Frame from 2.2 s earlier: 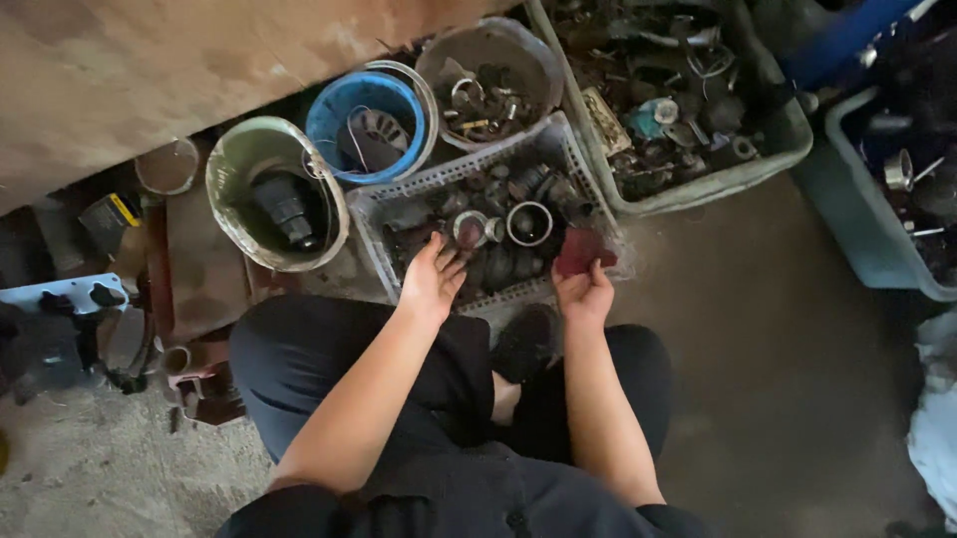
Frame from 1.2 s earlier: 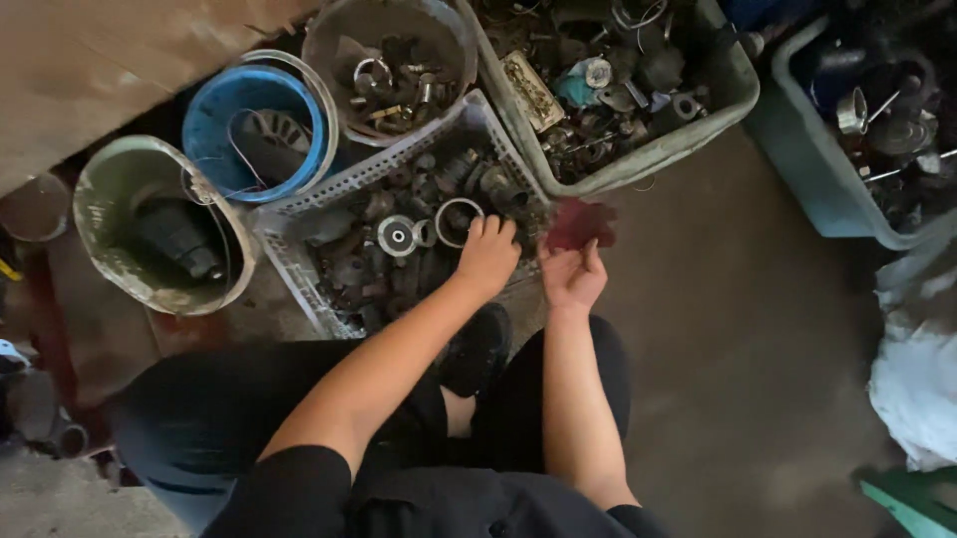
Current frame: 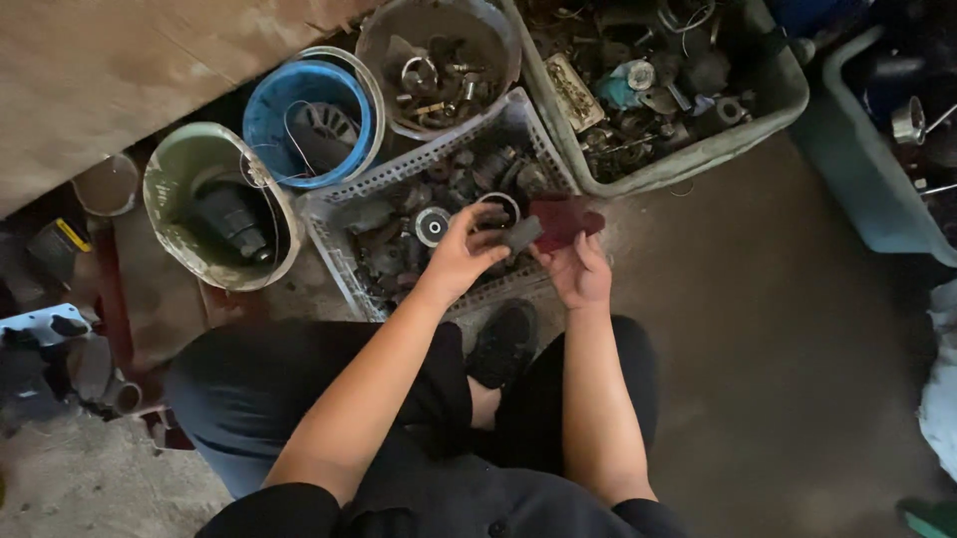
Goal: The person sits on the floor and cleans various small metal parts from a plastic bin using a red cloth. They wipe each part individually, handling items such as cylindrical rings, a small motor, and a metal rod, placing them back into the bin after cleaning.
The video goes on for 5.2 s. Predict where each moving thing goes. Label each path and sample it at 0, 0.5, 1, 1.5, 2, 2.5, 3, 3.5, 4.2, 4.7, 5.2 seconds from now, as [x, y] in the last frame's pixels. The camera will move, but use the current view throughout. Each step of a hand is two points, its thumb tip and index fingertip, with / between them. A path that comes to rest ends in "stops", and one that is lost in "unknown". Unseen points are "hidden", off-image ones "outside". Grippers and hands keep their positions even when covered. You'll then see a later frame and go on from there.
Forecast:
dark red cloth: [565, 221] [606, 218] [603, 223] [601, 224] [601, 224] [602, 227] [603, 229] [604, 229] [617, 234] stops
dark grey cylindrical part: [520, 235] [486, 212] [493, 213] [484, 218] [487, 222] [489, 221] [483, 194] [477, 164] hidden hidden hidden
left hand: [506, 250]/[499, 212] [475, 219]/[458, 174] [503, 206]/[496, 179] [486, 235]/[488, 214] [479, 248]/[480, 239] [484, 246]/[483, 241] [540, 222]/[550, 182] [487, 177]/[478, 141] [532, 238]/[534, 234] [514, 201]/[513, 185] [520, 218]/[518, 210]
right hand: [583, 230]/[572, 202] [619, 230]/[615, 205] [620, 234]/[609, 210] [614, 236]/[607, 215] [614, 235]/[604, 215] [616, 238]/[605, 217] [619, 239]/[610, 219] [619, 239]/[607, 217] [631, 246]/[628, 228] stops

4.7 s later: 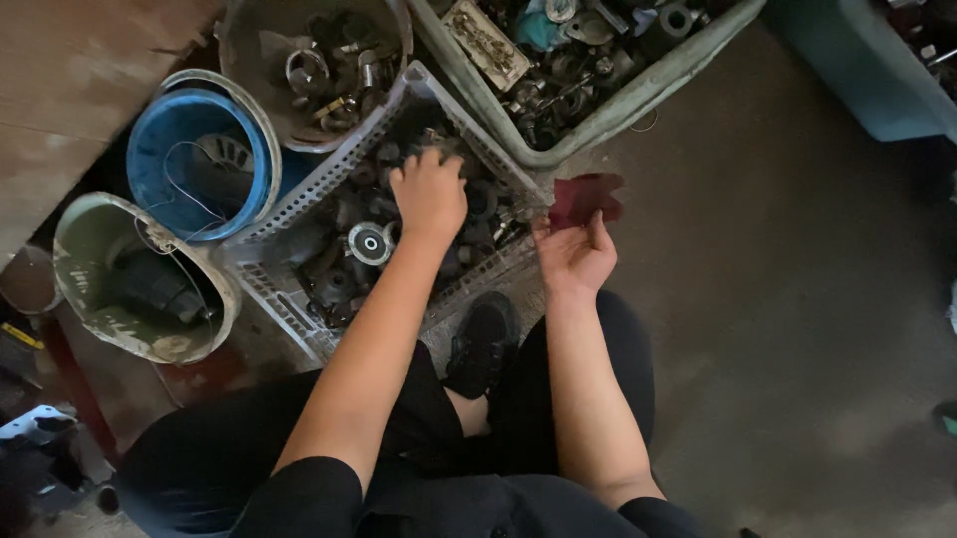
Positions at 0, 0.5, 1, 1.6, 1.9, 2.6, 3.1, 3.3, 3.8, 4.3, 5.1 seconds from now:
dark red cloth: [585, 200] [582, 200] [582, 200] [569, 200] [565, 196] [561, 186] [560, 192] [562, 194] [566, 189] [561, 181] [566, 190]
teal part with round silver cap: [547, 19] [547, 19] [547, 19] [547, 19] [547, 19] [547, 19] [547, 19] [547, 19] [564, 6] [483, 192] [639, 45]
left hand: [463, 186]/[458, 169] [479, 200]/[475, 191] [484, 207]/[482, 200] [489, 212]/[485, 207] [495, 204]/[492, 197] [521, 150]/[526, 128] [528, 94]/[527, 83] [541, 35]/outside [556, 30]/[540, 19] [484, 194]/[474, 179] [619, 41]/[651, 13]
right hand: [600, 211]/[590, 191] [600, 212]/[590, 191] [598, 211]/[588, 190] [589, 211]/[576, 186] [586, 206]/[572, 184] [583, 196]/[563, 174] [581, 203]/[566, 178] [583, 203]/[566, 180] [587, 200]/[573, 177] [585, 189]/[567, 164] [587, 200]/[574, 181]

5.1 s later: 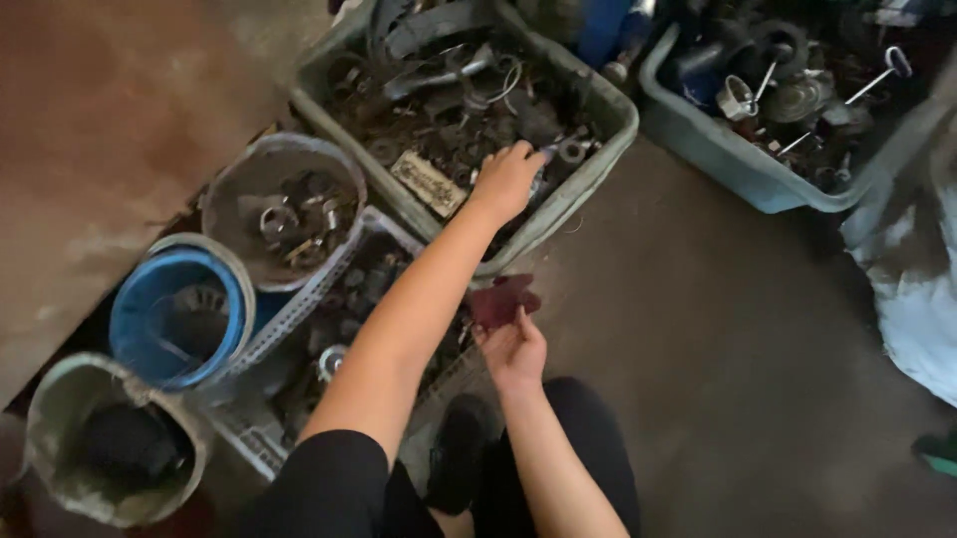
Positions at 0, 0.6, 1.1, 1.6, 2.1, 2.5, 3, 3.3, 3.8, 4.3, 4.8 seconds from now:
dark red cloth: [502, 300] [509, 303] [504, 298] [491, 304] [474, 307] [473, 337] [480, 329] [478, 331] [468, 314] [477, 322] [499, 326]
pale grey frayed rag: hidden hidden [502, 210] [474, 285] [477, 313] [459, 328] [465, 342] [466, 346] [475, 360] [455, 359] [475, 352]
left hand: [521, 180]/[540, 158] [542, 174]/[542, 168] [476, 254]/[494, 232] [444, 328]/[466, 308] [432, 351]/[452, 334] [453, 303]/[451, 273] [463, 309]/[459, 296] [453, 329]/[451, 313] [460, 365]/[461, 353] [456, 290]/[467, 287] [478, 301]/[480, 306]
right hand: [523, 307]/[508, 292] [522, 310]/[505, 291] [516, 307]/[496, 290] [498, 292]/[479, 278] [480, 312]/[471, 297] [455, 348]/[446, 337] [475, 340]/[462, 328] [485, 335]/[468, 324] [492, 308]/[472, 298] [471, 343]/[462, 338] [507, 325]/[491, 313]

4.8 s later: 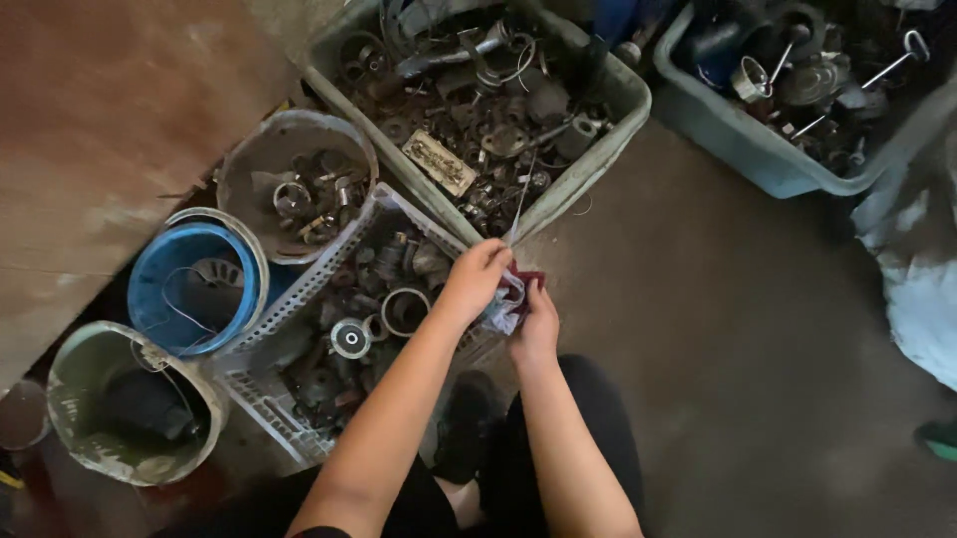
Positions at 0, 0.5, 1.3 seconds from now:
dark red cloth: [528, 279] [519, 288] [505, 326]
pale grey frayed rag: [505, 303] [500, 339] [503, 400]
left hand: [510, 254]/[511, 259] [506, 302]/[504, 296] [508, 371]/[505, 367]
right hand: [536, 279]/[520, 267] [524, 278]/[509, 271] [520, 264]/[512, 269]

